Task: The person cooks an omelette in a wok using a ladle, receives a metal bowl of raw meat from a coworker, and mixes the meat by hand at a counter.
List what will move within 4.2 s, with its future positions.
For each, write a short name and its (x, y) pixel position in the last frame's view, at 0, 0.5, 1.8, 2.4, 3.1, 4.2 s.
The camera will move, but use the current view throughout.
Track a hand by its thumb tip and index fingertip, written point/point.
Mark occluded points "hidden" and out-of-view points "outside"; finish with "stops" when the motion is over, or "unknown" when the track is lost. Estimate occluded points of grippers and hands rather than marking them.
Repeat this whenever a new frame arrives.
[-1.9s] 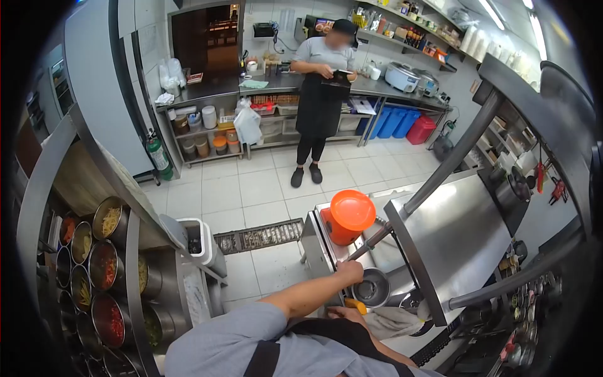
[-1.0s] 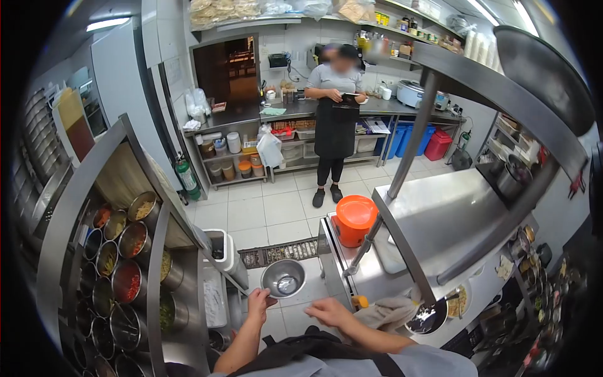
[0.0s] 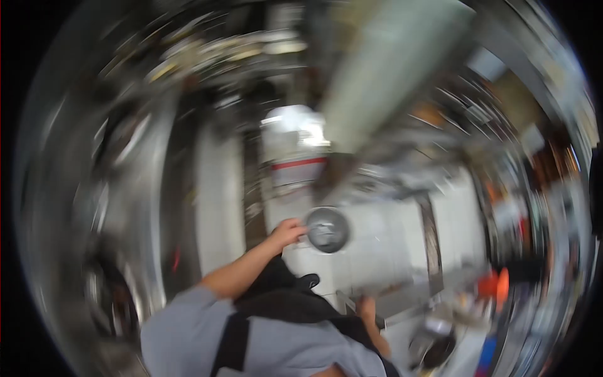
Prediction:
small steel bowl: (326, 229) (109, 184) hidden hidden hidden (503, 184)
left hand: (307, 230)/(302, 234) (104, 202)/(107, 203) (257, 232)/(255, 232) (342, 207)/(339, 206) (413, 200)/(410, 197) (500, 177)/(499, 178)
right hand: (356, 299)/(358, 301) (297, 257)/(304, 261) (373, 299)/(374, 299) (422, 242)/(421, 243) (482, 239)/(480, 240) (516, 220)/(513, 222)

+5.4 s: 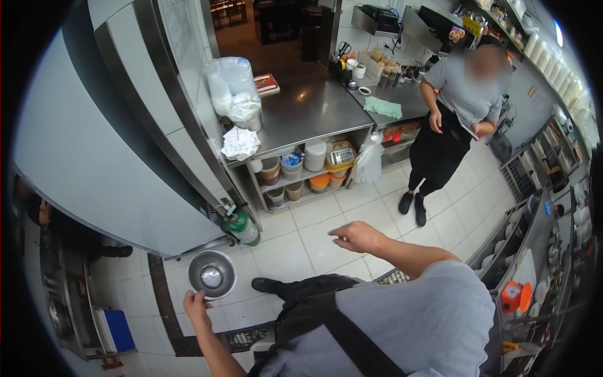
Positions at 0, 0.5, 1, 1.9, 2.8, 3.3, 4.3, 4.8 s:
small steel bowl: (212, 274) (141, 316) (150, 261) (132, 263) (127, 293) hidden hidden (192, 292)
left hand: (202, 292)/(198, 298) (152, 336)/(154, 338) (83, 312)/(87, 313) (29, 179)/(32, 177) (57, 207)/(54, 196) (110, 282)/(110, 280) (120, 233)/(120, 229) (120, 235)/(117, 229)
right hand: (338, 245)/(332, 236) (162, 312)/(154, 307) (153, 263)/(157, 253) (136, 269)/(143, 272) (132, 298)/(139, 303) (156, 337)/(164, 341) outside (204, 303)/(209, 309)

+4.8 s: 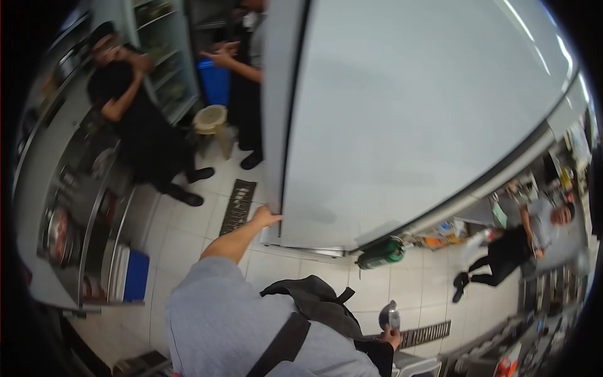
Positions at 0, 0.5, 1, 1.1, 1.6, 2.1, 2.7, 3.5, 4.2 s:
small steel bowl: (389, 317) (308, 290) (203, 233) (176, 203) (115, 117) (112, 114) (113, 115) (130, 101) (130, 101)
left hand: (281, 219)/(267, 204) (255, 250)/(258, 234) (164, 263)/(164, 263) (162, 258)/(161, 258) (163, 317)/(164, 319) (172, 308)/(174, 307) (158, 306)/(158, 301) (152, 297)/(153, 294) (152, 238)/(153, 235)
right hand: (387, 326)/(387, 331) (323, 321)/(329, 324) (233, 242)/(240, 250) (209, 213)/(218, 216) (136, 116)/(144, 112) (130, 118)/(137, 112) (133, 122)/(141, 115) (156, 135)/(162, 124) (66, 169)/(60, 150)

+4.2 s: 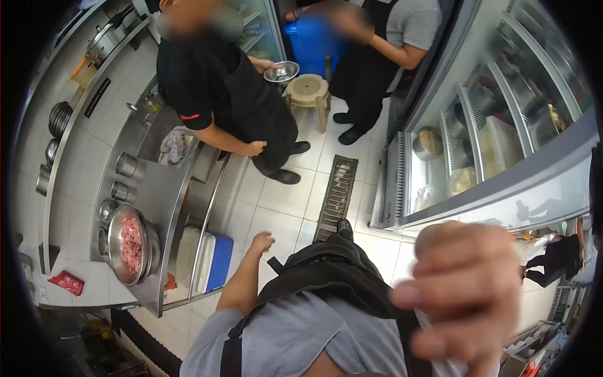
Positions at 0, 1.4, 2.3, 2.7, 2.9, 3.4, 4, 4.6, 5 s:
left hand: (274, 241)/(271, 235) (282, 317)/(277, 310) (277, 261)/(274, 261) (292, 234)/(293, 229) (295, 254)/(293, 255) (299, 241)/(298, 242) (264, 264)/(262, 266) (299, 240)/(299, 236) (284, 258)/(279, 256)
right hand: (458, 342)/(474, 337) (378, 293)/(380, 289) (507, 227)/(531, 226) (517, 162)/(547, 175) (517, 161)/(546, 174) (517, 162)/(546, 177) (376, 316)/(381, 311) (395, 255)/(400, 251) (403, 275)/(407, 271)

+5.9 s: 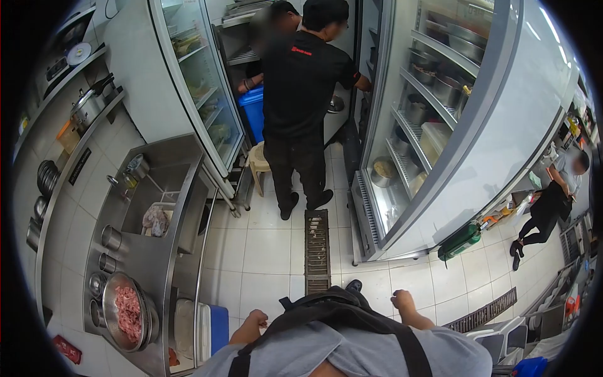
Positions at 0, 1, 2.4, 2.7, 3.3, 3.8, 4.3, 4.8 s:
small steel bowl: (334, 105) (334, 105) (334, 105) (334, 105) (334, 105) (334, 105) (334, 105) (353, 101)
left hand: (267, 322)/(264, 324) (305, 293)/(303, 295) (303, 230)/(301, 232) (300, 231)/(298, 234) (339, 175)/(340, 178) (339, 122)/(341, 127) (342, 110)/(344, 114) (344, 116)/(342, 116)
right hand: (393, 298)/(394, 297) (424, 290)/(425, 288) (392, 246)/(395, 244) (402, 249)/(405, 249) (444, 138)/(468, 136) (449, 144)/(473, 147) (450, 146)/(475, 150) (443, 147)/(465, 147)

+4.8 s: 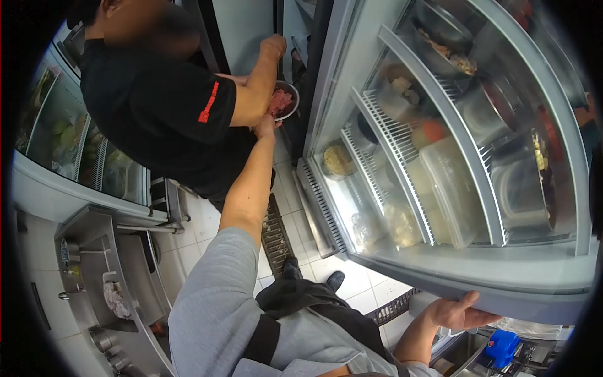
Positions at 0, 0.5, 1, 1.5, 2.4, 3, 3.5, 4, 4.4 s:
small steel bowl: (281, 101) (301, 134) (267, 141) (265, 156) (267, 155) (272, 167) (288, 184) (349, 302) (470, 341)
portion of raw meat: (279, 101) (304, 139) (279, 140) (259, 148) (264, 151) (251, 146) (245, 171) (238, 199) hidden
left hand: (269, 112)/(266, 109) (285, 140)/(287, 137) (272, 148)/(274, 131) (252, 140)/(256, 133) (253, 149)/(254, 142) (259, 136)/(260, 133) (223, 147)/(220, 140) (337, 288)/(337, 271) (442, 331)/(442, 330)
right hand: (468, 308)/(495, 316) (314, 159)/(316, 140) (288, 160)/(290, 145) (280, 172)/(284, 161) (284, 169)/(286, 158) (285, 180)/(290, 170) (302, 195)/(304, 187) (345, 296)/(347, 289) (443, 344)/(449, 339)

